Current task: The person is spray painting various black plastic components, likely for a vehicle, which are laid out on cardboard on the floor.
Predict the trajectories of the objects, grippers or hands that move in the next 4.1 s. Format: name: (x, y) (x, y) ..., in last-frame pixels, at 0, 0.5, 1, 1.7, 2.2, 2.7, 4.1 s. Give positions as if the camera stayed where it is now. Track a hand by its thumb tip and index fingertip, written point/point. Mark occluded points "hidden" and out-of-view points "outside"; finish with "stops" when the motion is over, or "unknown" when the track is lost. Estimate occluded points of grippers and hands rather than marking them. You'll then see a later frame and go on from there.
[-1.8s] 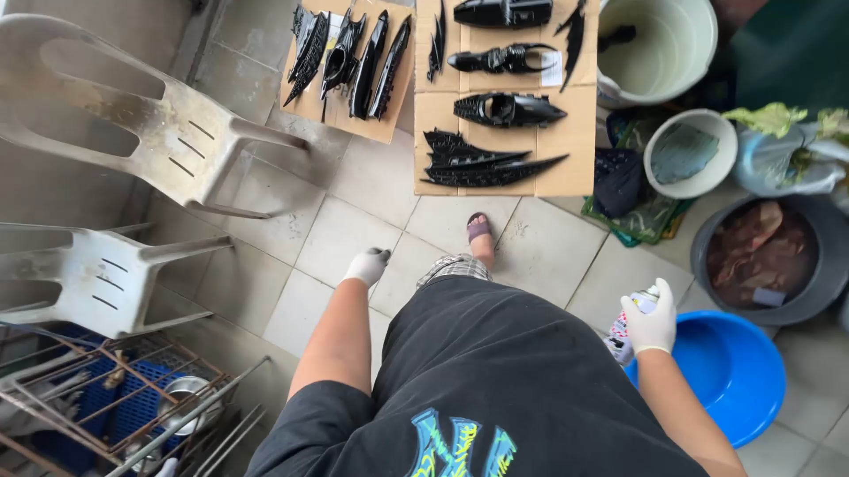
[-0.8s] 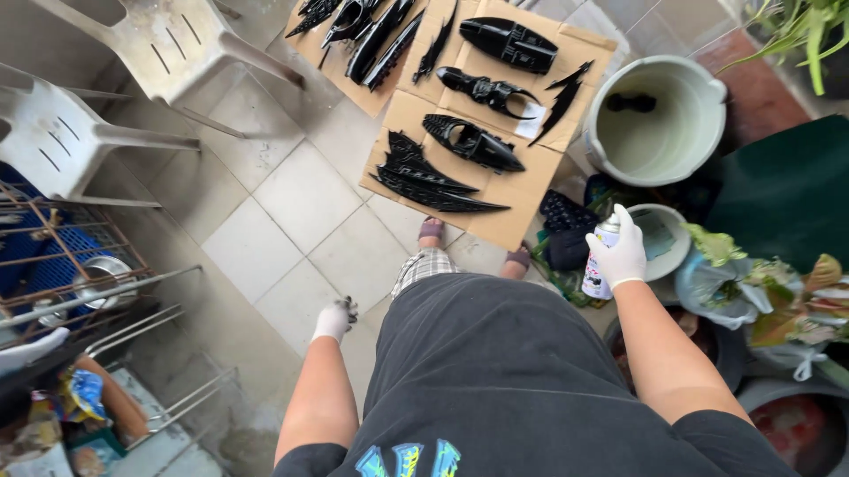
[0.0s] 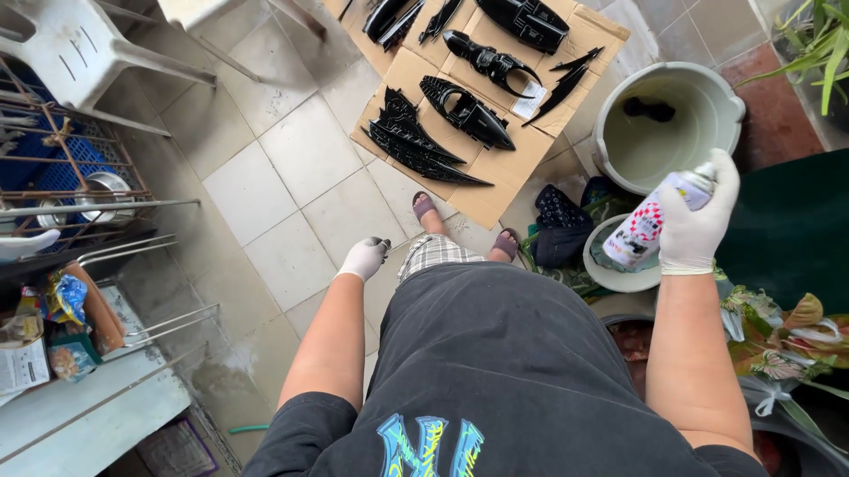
white spray paint can: (655, 217) (661, 211) (641, 204) (628, 220) (635, 256) (596, 267) (550, 234)
black plastic part with two curved prongs: (492, 65) (492, 65) (492, 65) (492, 65) (492, 65) (495, 70) (481, 14)
left hand: (387, 242)/(386, 255) (378, 248)/(378, 258) (377, 256)/(380, 264) (420, 199)/(420, 195) (516, 107)/(514, 104) (449, 46)/(462, 43) (443, 61)/(451, 60)
right hand: (669, 186)/(714, 153) (687, 179)/(732, 146) (666, 170)/(700, 138) (648, 181)/(693, 159) (652, 226)/(701, 208) (617, 244)/(660, 236) (566, 213)/(621, 196)

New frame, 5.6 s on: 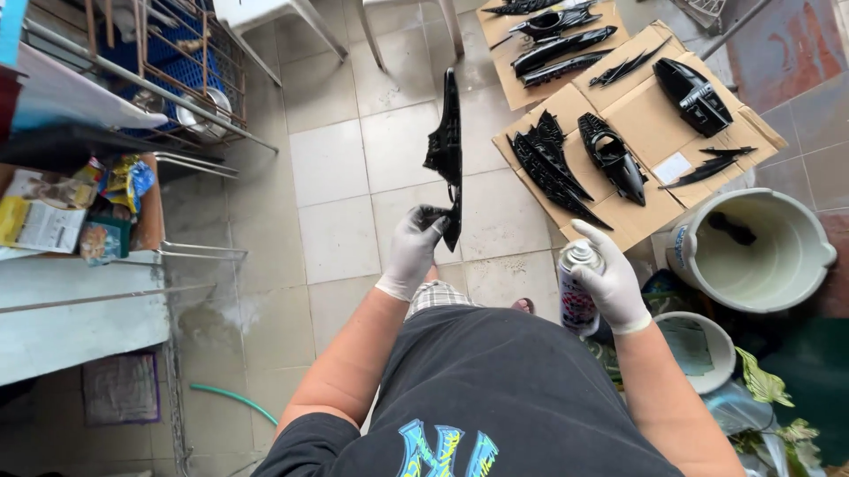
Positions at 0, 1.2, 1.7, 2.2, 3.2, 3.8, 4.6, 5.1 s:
white spray paint can: (580, 288) (333, 92) outside outside outside outside outside outside
black plastic part with two curved prongs: (448, 152) (346, 18) outside outside outside outside outside outside
left hand: (449, 220)/(446, 211) (304, 73)/(303, 66) outside outside outside outside outside outside
right hand: (565, 272)/(578, 222) (316, 73)/(313, 60) outside outside outside outside outside outside

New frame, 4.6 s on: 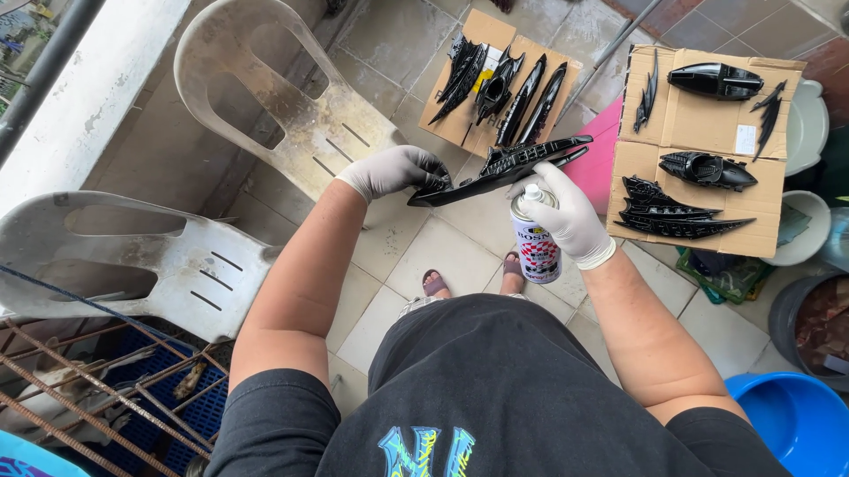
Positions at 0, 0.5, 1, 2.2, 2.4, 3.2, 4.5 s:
white spray paint can: (536, 238) (530, 233) (512, 224) (539, 198) (526, 202) (575, 207) (567, 202)
black plastic part with two curved prongs: (501, 172) (494, 160) (499, 146) (464, 158) (468, 171) (494, 170) (488, 141)
left hand: (440, 187)/(448, 183) (424, 146)/(438, 140) (427, 140)/(428, 139) (472, 168)/(485, 124) (481, 172)/(498, 124) (400, 162)/(415, 140) (434, 220)/(432, 190)
right hand: (516, 207)/(517, 166) (532, 180)/(520, 156) (503, 198)/(511, 162) (515, 220)/(505, 168) (501, 229)/(484, 174) (598, 181)/(550, 128) (603, 129)/(549, 108)

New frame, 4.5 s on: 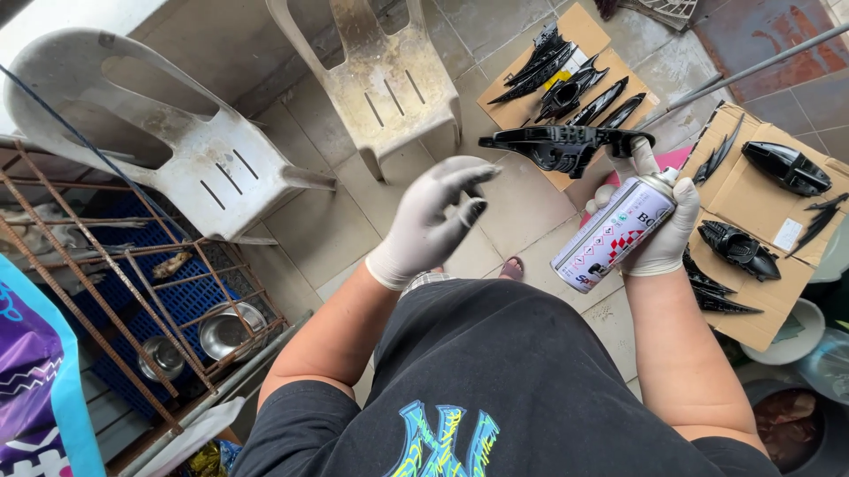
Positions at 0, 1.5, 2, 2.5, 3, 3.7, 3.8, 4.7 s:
white spray paint can: (616, 233) (594, 237) (603, 225) (606, 219) (604, 218) (609, 212) (609, 211) (659, 201)
black plastic part with two curved prongs: (562, 144) (532, 157) (538, 160) (541, 160) (539, 158) (544, 154) (545, 153) (601, 131)
left hand: (488, 203)/(496, 173) (503, 195)/(512, 205) (508, 214)/(510, 207) (508, 218)/(516, 209) (494, 192)/(502, 188) (505, 206)/(512, 198) (508, 208)/(517, 200) (466, 237)/(487, 226)
right hand: (685, 176)/(637, 135) (622, 169)/(596, 141) (620, 161)/(600, 143) (613, 154)/(602, 140) (609, 155)/(597, 141) (619, 146)/(613, 130) (620, 141)/(614, 128) (708, 122)/(680, 103)

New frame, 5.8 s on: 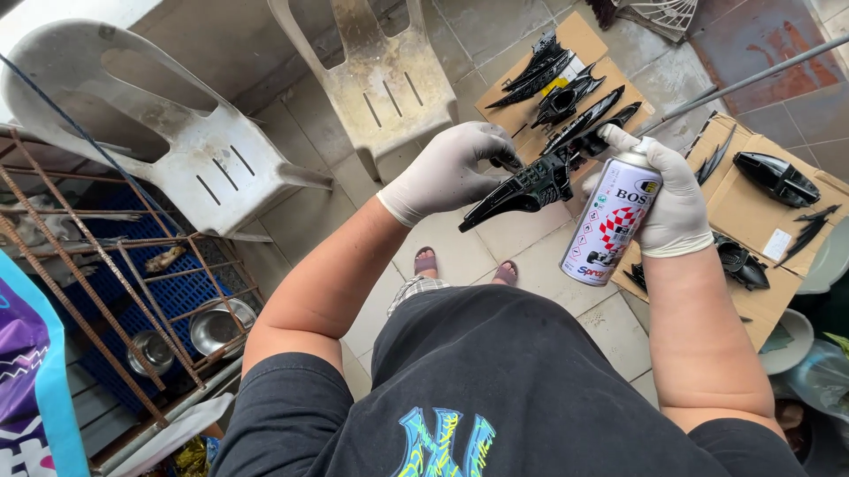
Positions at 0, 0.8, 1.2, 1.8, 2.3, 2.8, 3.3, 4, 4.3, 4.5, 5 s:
white spray paint can: (613, 219) (594, 212) (589, 210) (587, 208) (586, 203) (577, 244) (659, 241) (581, 246) (603, 191) (584, 170) (636, 104)
black plastic part with two curved prongs: (544, 178) (507, 154) (498, 152) (498, 158) (494, 153) (462, 128) (484, 92) (467, 82) (458, 61) (461, 54) (466, 45)
left hand: (515, 178)/(516, 172) (479, 159)/(479, 161) (469, 163)/(463, 152) (478, 169)/(474, 156) (464, 159)/(460, 152) (430, 147)/(424, 135) (485, 117)/(486, 106) (454, 74)/(451, 65) (437, 64)/(433, 58) (435, 58)/(432, 51) (435, 46)/(441, 44)
right hand: (647, 149)/(606, 133) (603, 140)/(571, 124) (597, 139)/(568, 118) (587, 136)/(565, 125) (590, 135)/(565, 114) (599, 208)/(587, 171) (753, 221)/(684, 186) (616, 216)/(639, 186) (634, 160)/(685, 123) (606, 130)/(644, 97) (676, 53)/(722, 25)

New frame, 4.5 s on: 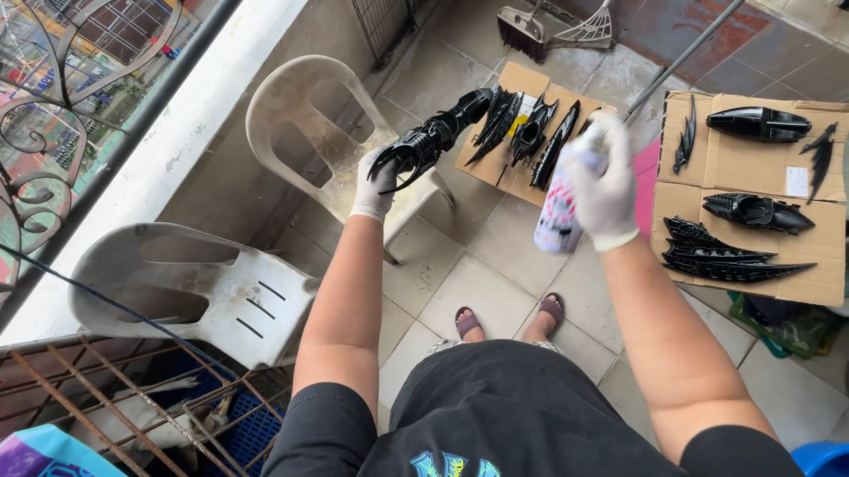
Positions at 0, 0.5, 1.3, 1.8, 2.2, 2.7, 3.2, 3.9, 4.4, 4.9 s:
white spray paint can: (568, 196) (585, 130) (554, 154) (581, 130) (536, 216) (551, 156) (558, 144) (550, 174) (567, 184) (520, 235)
black plastic part with two curved prongs: (427, 140) (427, 136) (443, 137) (461, 147) (462, 143) (468, 148) (465, 146) (438, 131) (434, 127) (450, 123)
left hand: (407, 152)/(402, 148) (402, 146)/(407, 143) (420, 149)/(421, 141) (446, 159)/(442, 161) (466, 161)/(437, 161) (456, 160)/(439, 163) (465, 165)/(450, 159) (415, 145)/(416, 145) (405, 142)/(404, 142) (436, 140)/(436, 134)
right hand: (571, 158)/(589, 121) (597, 81)/(622, 49) (556, 102)/(562, 78) (591, 83)/(608, 56) (515, 189)/(518, 137) (537, 110)/(546, 75) (542, 106)/(563, 64) (526, 139)/(533, 89) (534, 152)/(558, 92) (484, 214)/(491, 167)

